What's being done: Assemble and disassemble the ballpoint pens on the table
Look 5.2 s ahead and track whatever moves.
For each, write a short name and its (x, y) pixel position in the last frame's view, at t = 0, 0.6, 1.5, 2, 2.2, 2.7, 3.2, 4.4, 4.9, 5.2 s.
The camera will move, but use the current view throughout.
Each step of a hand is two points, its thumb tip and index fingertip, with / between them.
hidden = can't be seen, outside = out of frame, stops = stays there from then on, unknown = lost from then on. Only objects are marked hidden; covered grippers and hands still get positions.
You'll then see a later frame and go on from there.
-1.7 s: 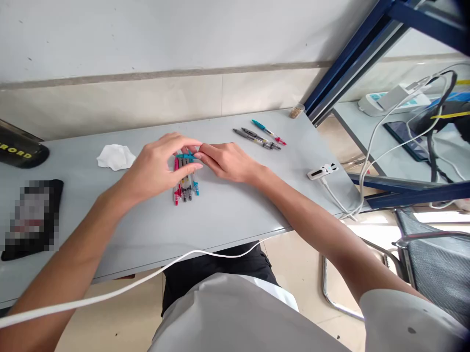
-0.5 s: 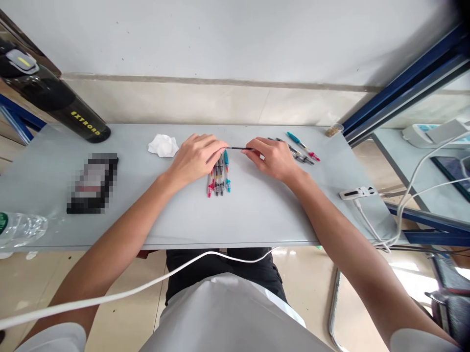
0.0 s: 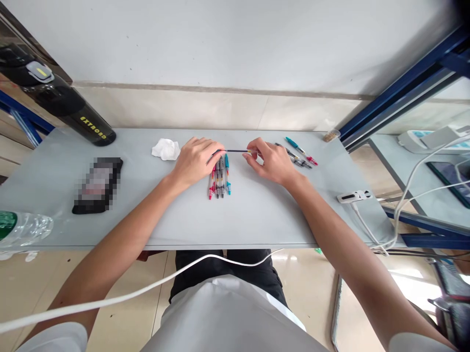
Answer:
teal ballpoint pen: (239, 151) (237, 150) (235, 158) stops
left hand: (223, 151)/(221, 155) (222, 150)/(221, 154) (230, 160)/(229, 160) stops
right hand: (244, 156)/(248, 152) (246, 152)/(245, 154) (239, 161)/(237, 161) (237, 163)/(234, 164) (237, 164)/(236, 163) (236, 164)/(233, 165) (235, 167)/(235, 162) stops

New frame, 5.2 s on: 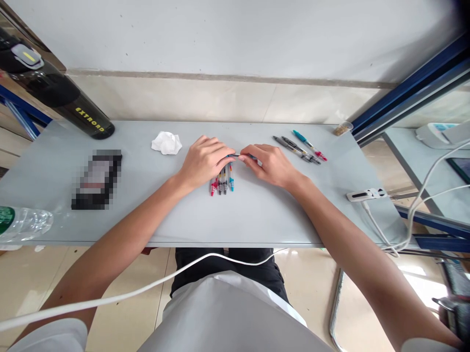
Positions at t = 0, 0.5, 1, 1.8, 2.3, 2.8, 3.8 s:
teal ballpoint pen: (239, 155) (239, 150) (241, 152) (256, 138) (293, 141) (295, 144) (251, 142)
left hand: (235, 157)/(233, 155) (235, 154)/(230, 151) (233, 153)/(230, 152) (237, 155)/(236, 151) (235, 153)/(233, 155) (233, 152)/(232, 155) (225, 146)/(228, 141)
right hand: (240, 160)/(241, 160) (244, 152)/(246, 154) (243, 155)/(244, 152) (266, 126)/(266, 136) (312, 104)/(307, 133) (315, 116)/(311, 137) (253, 148)/(250, 136)

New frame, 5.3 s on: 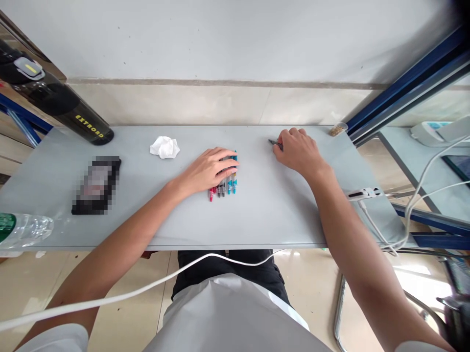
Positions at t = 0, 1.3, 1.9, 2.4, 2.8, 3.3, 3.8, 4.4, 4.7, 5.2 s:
grey ballpoint pen: (275, 144) (239, 160) (238, 160) (240, 161) (239, 156) (238, 161) stops
left hand: (235, 170)/(238, 169) (233, 159)/(231, 159) (232, 155)/(221, 167) (234, 160)/(223, 170) (235, 160)/(230, 157) (229, 154)/(216, 169) (235, 160)/(231, 160) (232, 157)/(229, 164) (231, 153)/(212, 168) (235, 162)/(234, 162)
right hand: (276, 146)/(278, 145) (239, 164)/(241, 165) (236, 166)/(239, 160) (239, 168)/(238, 161) (239, 164)/(243, 159) (237, 165)/(238, 165) (238, 162)/(235, 162) (237, 163)/(236, 163) (235, 165)/(235, 164) (240, 163)/(242, 168)

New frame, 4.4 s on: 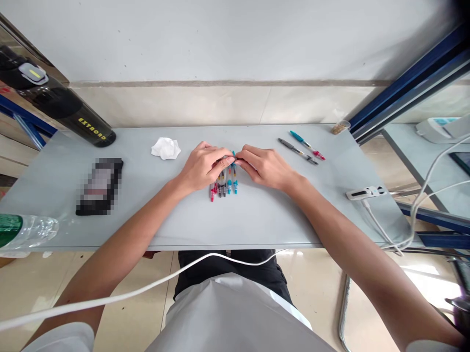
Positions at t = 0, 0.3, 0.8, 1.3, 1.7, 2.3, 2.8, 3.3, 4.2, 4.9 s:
grey ballpoint pen: (236, 159) (236, 160) (238, 160) (235, 160) (238, 160) (240, 148) (242, 144) (243, 142) (239, 157) (238, 159)
left hand: (233, 157)/(230, 164) (232, 153)/(213, 169) (236, 162)/(234, 162) (234, 156)/(222, 170) (234, 159)/(232, 164) (222, 148)/(226, 152) (220, 145)/(225, 149) (218, 144)/(223, 146) (231, 159)/(233, 158) (231, 159)/(232, 160)
right hand: (238, 163)/(237, 163) (236, 165)/(236, 164) (241, 163)/(243, 168) (239, 164)/(237, 165) (241, 161)/(242, 165) (254, 149)/(249, 151) (257, 146)/(253, 148) (260, 145)/(255, 145) (242, 161)/(240, 160) (240, 163)/(237, 163)

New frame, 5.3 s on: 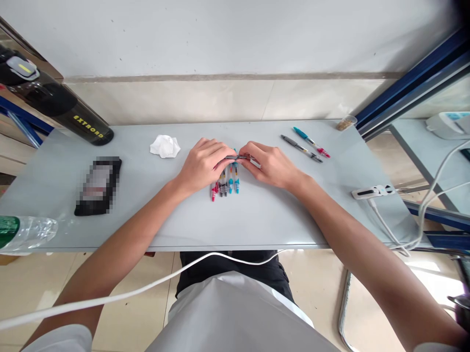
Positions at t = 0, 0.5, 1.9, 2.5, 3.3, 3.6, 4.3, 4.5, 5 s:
grey ballpoint pen: (240, 157) (238, 157) (241, 157) (241, 158) (239, 158) (240, 157) (239, 159) (244, 153) (266, 129)
right hand: (239, 162)/(241, 160) (241, 159)/(241, 161) (240, 162)/(242, 157) (238, 163)/(240, 157) (241, 161)/(240, 164) (240, 161)/(240, 160) (237, 150)/(257, 171) (241, 149)/(251, 164) (292, 102)/(272, 132)

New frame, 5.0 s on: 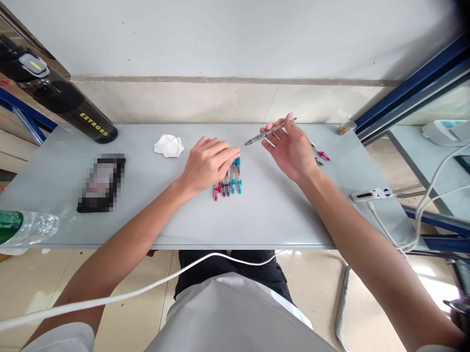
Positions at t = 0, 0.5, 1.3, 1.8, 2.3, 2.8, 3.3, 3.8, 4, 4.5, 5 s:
grey ballpoint pen: (270, 131) (298, 143) (293, 142) (269, 145) (257, 143) (244, 155) (260, 164) (247, 168) (248, 172) (244, 175) (244, 175)
left hand: (237, 154)/(238, 155) (237, 154)/(236, 158) (238, 158)/(236, 159) (242, 162)/(241, 157) (231, 135)/(227, 143) (237, 152)/(237, 147) (238, 164)/(241, 153) (241, 167)/(242, 158) (240, 166)/(245, 165) (241, 170)/(248, 168) (243, 166)/(242, 168)
right hand: (297, 105)/(276, 134) (315, 105)/(317, 132) (327, 96)/(311, 132) (306, 114)/(291, 144) (279, 119)/(265, 142) (244, 160)/(241, 154) (257, 159)/(252, 146) (245, 168)/(239, 157) (246, 168)/(238, 155) (282, 144)/(278, 135) (289, 143)/(285, 138)

